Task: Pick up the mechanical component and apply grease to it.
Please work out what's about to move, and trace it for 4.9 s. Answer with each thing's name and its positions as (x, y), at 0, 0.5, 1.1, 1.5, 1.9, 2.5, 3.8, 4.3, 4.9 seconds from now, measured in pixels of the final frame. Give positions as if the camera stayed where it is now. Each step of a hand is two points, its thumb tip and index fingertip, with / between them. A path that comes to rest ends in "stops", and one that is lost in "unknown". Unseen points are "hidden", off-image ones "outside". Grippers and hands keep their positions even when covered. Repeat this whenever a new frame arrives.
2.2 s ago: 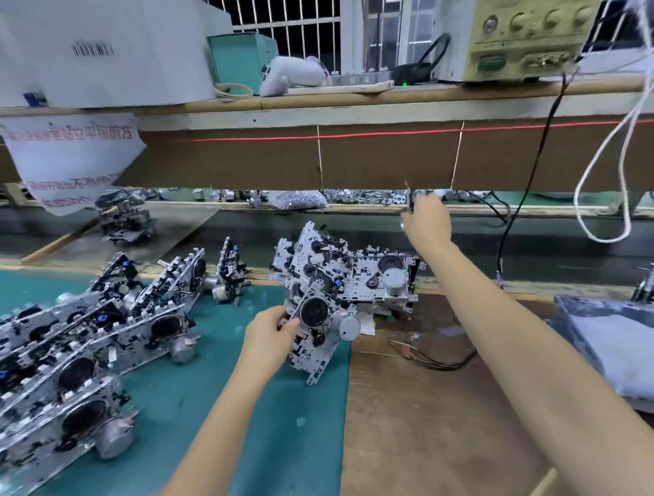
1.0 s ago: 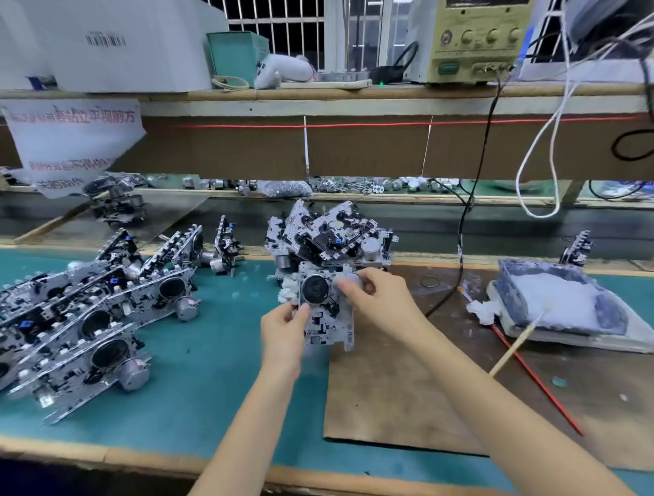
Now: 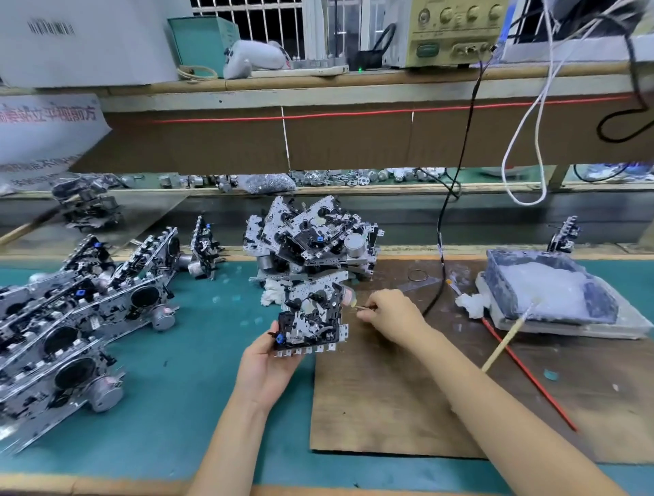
metal cassette mechanism with motor: (312, 317) (310, 312) (311, 312) (312, 312) (313, 312) (312, 310) (303, 317) (328, 314) (343, 315)
wooden-handled grease brush: (499, 350) (499, 350) (499, 350) (499, 350) (499, 350) (499, 350) (499, 350) (499, 350) (530, 305)
black power cable with connector: (441, 220) (455, 225) (456, 227) (456, 228) (452, 229) (451, 225) (446, 227) stops
left hand: (281, 325)/(294, 318) (280, 328)/(290, 320) (280, 328)/(290, 319) (280, 325)/(291, 318) (280, 324)/(291, 321) (279, 324)/(289, 320) (285, 316)/(307, 324) (286, 315)/(307, 322) (302, 316)/(321, 322)
right hand: (356, 309)/(368, 311) (357, 288)/(384, 309) (357, 289)/(383, 315) (356, 289)/(381, 313) (354, 288)/(379, 312) (353, 284)/(378, 309) (306, 348)/(299, 261) (437, 314)/(458, 320) (531, 304)/(515, 293)

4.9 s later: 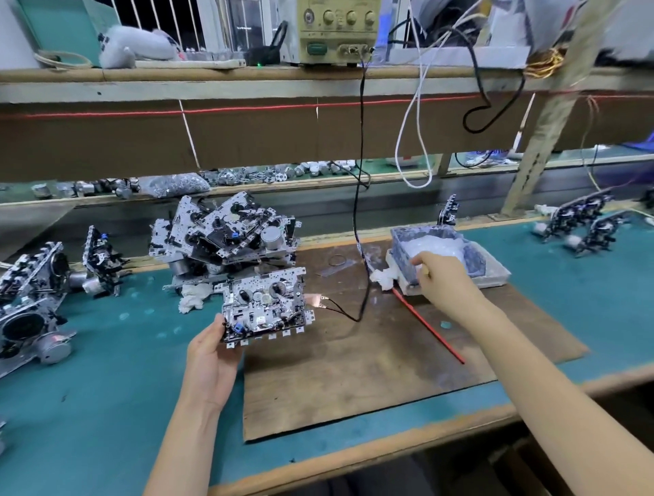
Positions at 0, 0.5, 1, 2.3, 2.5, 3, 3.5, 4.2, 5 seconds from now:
wooden-handled grease brush: (421, 268) (399, 240) (331, 278) (315, 287) (287, 292) (286, 284) (328, 301) (313, 309) (309, 308)
right hand: (424, 268)/(414, 262) (378, 232)/(364, 225) (302, 280)/(287, 285) (284, 277)/(270, 265) (265, 337)/(265, 266) (257, 342)/(261, 258) (282, 289)/(280, 294) (276, 306)/(272, 301) (275, 302)/(270, 301)

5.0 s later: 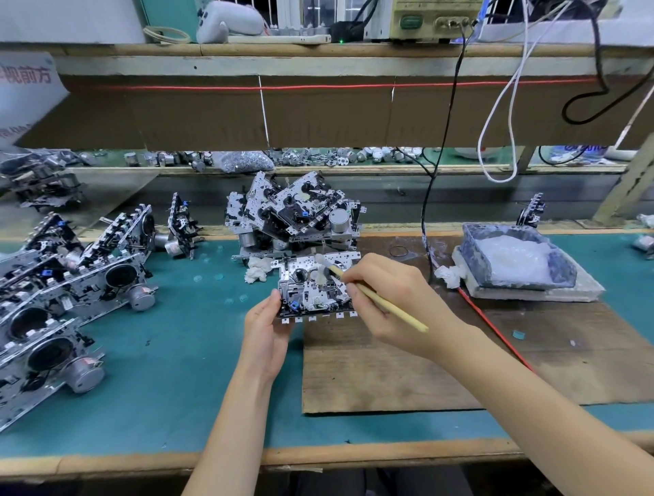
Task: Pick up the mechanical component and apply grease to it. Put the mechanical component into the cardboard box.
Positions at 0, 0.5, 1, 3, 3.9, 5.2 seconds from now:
wooden-handled grease brush: (374, 296) (403, 281) (465, 327) (471, 296) stops
right hand: (349, 285)/(343, 283) (382, 271)/(377, 262) (470, 324)/(464, 312) unknown

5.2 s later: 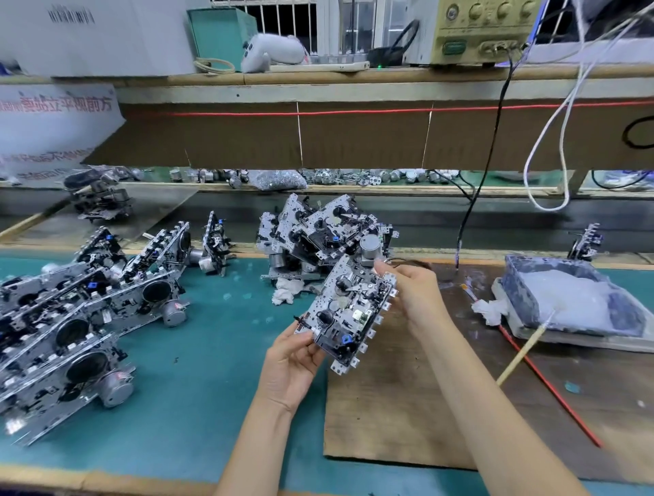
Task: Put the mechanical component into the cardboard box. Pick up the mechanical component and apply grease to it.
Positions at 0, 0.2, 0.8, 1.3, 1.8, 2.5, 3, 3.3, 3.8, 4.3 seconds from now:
metal cassette mechanism with motor: (347, 312) (348, 313) (186, 395) outside outside outside outside outside hidden hidden
metal cassette mechanism with motor: (66, 385) (66, 385) (66, 385) (66, 385) (66, 385) (66, 385) (61, 382) (135, 350) (333, 286) (326, 303)
left hand: (316, 338)/(312, 324) (316, 336)/(311, 319) (165, 429)/(177, 413) outside outside outside (80, 364)/(67, 343) (137, 335)/(123, 319) (286, 301)/(308, 310) (291, 307)/(307, 308)
right hand: (369, 261)/(374, 281) (383, 260)/(388, 278) (215, 368)/(194, 313) outside outside outside (163, 382)/(160, 380) (233, 338)/(235, 340) (366, 270)/(361, 267) (376, 273)/(376, 291)

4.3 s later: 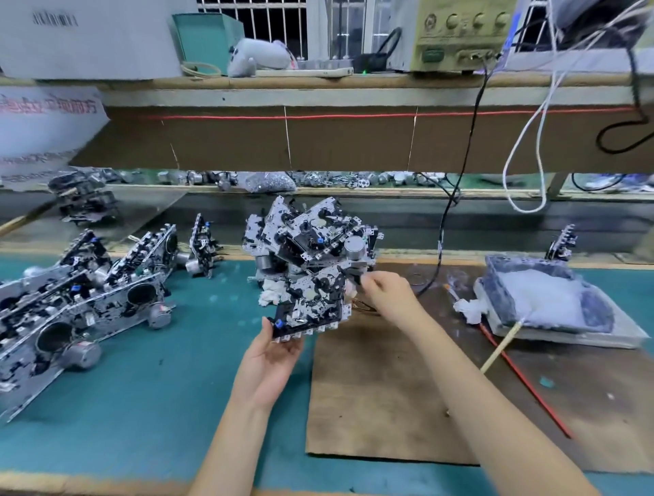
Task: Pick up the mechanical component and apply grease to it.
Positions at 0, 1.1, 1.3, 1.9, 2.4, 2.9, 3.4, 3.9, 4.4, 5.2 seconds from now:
metal cassette mechanism with motor: (310, 304) (303, 309) (302, 308) (305, 308) (310, 309) (304, 314) (321, 313) stops
wooden-handled grease brush: (496, 353) (496, 353) (496, 353) (496, 353) (496, 353) (496, 353) (496, 353) (524, 320) (465, 305) (372, 312)
black power cable with connector: (446, 215) (448, 227) (449, 227) stops
left hand: (274, 308)/(291, 309) (267, 335)/(279, 315) (267, 335)/(277, 315) (269, 334)/(278, 319) (275, 321)/(284, 317) (284, 321)/(301, 319) (281, 319)/(296, 318) (283, 321)/(300, 323) (286, 321)/(303, 322) (287, 320)/(304, 312)
right hand: (360, 274)/(360, 292) (354, 295)/(375, 318) (356, 290)/(379, 314) (351, 294)/(373, 320) (342, 281)/(358, 248) (301, 345)/(301, 259) (442, 325)/(459, 328) (524, 312)/(513, 311) (423, 278)/(410, 274) (359, 296)/(351, 301)

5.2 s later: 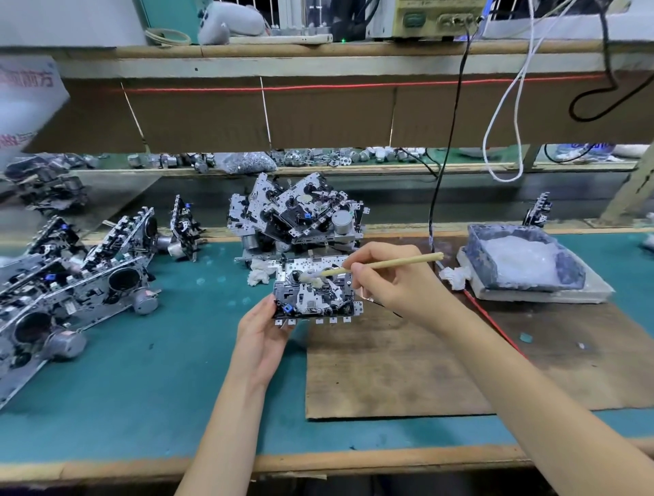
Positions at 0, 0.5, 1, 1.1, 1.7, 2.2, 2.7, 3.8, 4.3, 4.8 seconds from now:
metal cassette mechanism with motor: (316, 290) (315, 291) (312, 293) (312, 291) (305, 285) (305, 285) (309, 286) (309, 280) (319, 263) hidden
wooden-handled grease brush: (373, 266) (362, 273) (334, 269) (338, 268) (363, 299) (358, 302) (376, 287) (470, 321) stops
right hand: (352, 264)/(344, 269) (337, 273)/(326, 256) (310, 322)/(314, 246) (311, 302)/(312, 246) (335, 289)/(330, 292) (334, 293)/(327, 287) (355, 275)/(346, 268) (303, 317)/(298, 331) (292, 292)/(289, 291) unknown

